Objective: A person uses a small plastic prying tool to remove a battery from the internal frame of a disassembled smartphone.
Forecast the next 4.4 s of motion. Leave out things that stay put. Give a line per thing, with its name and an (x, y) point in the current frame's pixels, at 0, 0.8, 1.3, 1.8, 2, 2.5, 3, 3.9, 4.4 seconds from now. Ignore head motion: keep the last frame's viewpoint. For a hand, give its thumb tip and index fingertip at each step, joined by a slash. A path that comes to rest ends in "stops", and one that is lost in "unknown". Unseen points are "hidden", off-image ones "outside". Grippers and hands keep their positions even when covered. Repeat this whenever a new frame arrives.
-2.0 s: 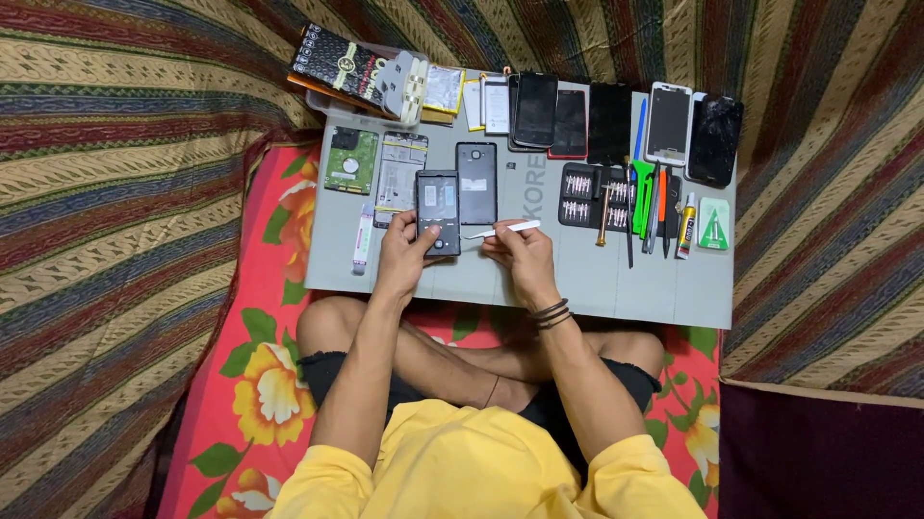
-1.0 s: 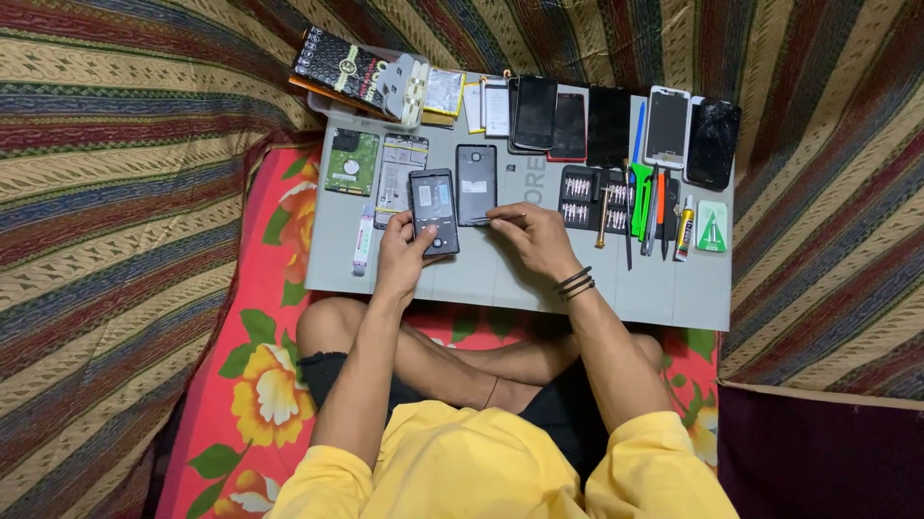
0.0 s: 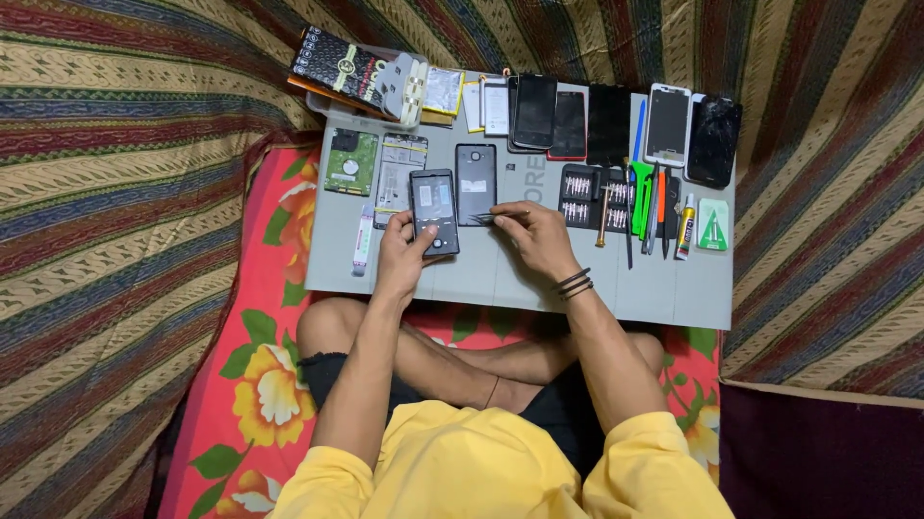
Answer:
silver metal tweezers: (505, 216) (506, 216) (502, 220) (510, 213) (517, 221) (499, 238) (499, 238) (531, 225) (542, 218)
right hand: (501, 220)/(492, 211) (502, 219)/(494, 209) (498, 223)/(490, 214) (509, 213)/(502, 213) (513, 221)/(507, 219) (501, 239)/(495, 236) (499, 239)/(493, 236) (527, 224)/(522, 217) (539, 218)/(535, 211)

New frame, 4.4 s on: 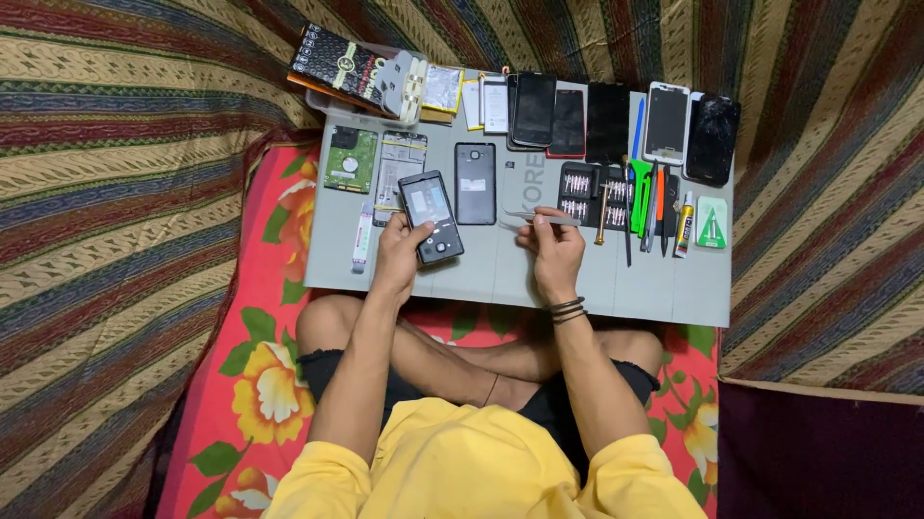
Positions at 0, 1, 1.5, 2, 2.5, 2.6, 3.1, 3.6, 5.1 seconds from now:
silver metal tweezers: (543, 218) (519, 214) (519, 213) (518, 211) (523, 209) (523, 210) (523, 213) (522, 213) (522, 229)
right hand: (540, 217)/(536, 211) (517, 221)/(511, 214) (518, 221)/(510, 214) (516, 220)/(509, 212) (521, 215)/(514, 208) (519, 216)/(512, 209) (516, 221)/(511, 214) (515, 219)/(509, 213) (517, 229)/(514, 225)

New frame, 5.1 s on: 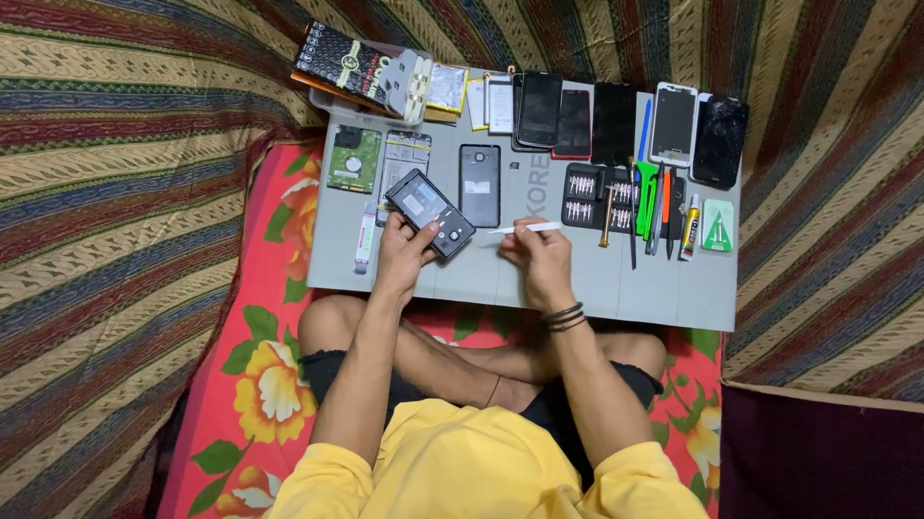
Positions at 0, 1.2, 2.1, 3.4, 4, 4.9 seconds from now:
silver metal tweezers: (524, 228) (516, 234) (501, 223) (502, 223) (501, 221) (514, 217)
right hand: (520, 228)/(516, 223) (516, 232)/(512, 229) (498, 221)/(495, 218) (498, 221)/(495, 218) (498, 221)/(494, 218) (514, 216)/(511, 210)

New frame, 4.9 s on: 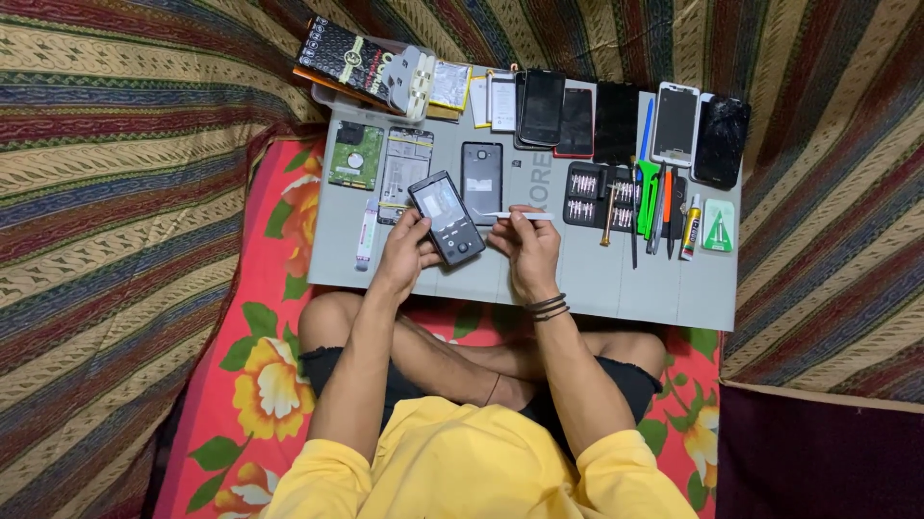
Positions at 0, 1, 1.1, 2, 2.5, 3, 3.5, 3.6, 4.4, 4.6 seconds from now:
silver metal tweezers: (517, 215) (533, 209) (518, 214) (508, 216) (522, 212) (527, 197) stops
right hand: (517, 214)/(514, 208) (521, 210)/(520, 203) (510, 218)/(509, 209) (506, 220)/(502, 211) (524, 212)/(519, 199) (513, 217)/(517, 194) (528, 224)/(530, 204) (557, 226)/(557, 212) (601, 235)/(614, 225) (605, 232)/(616, 221)

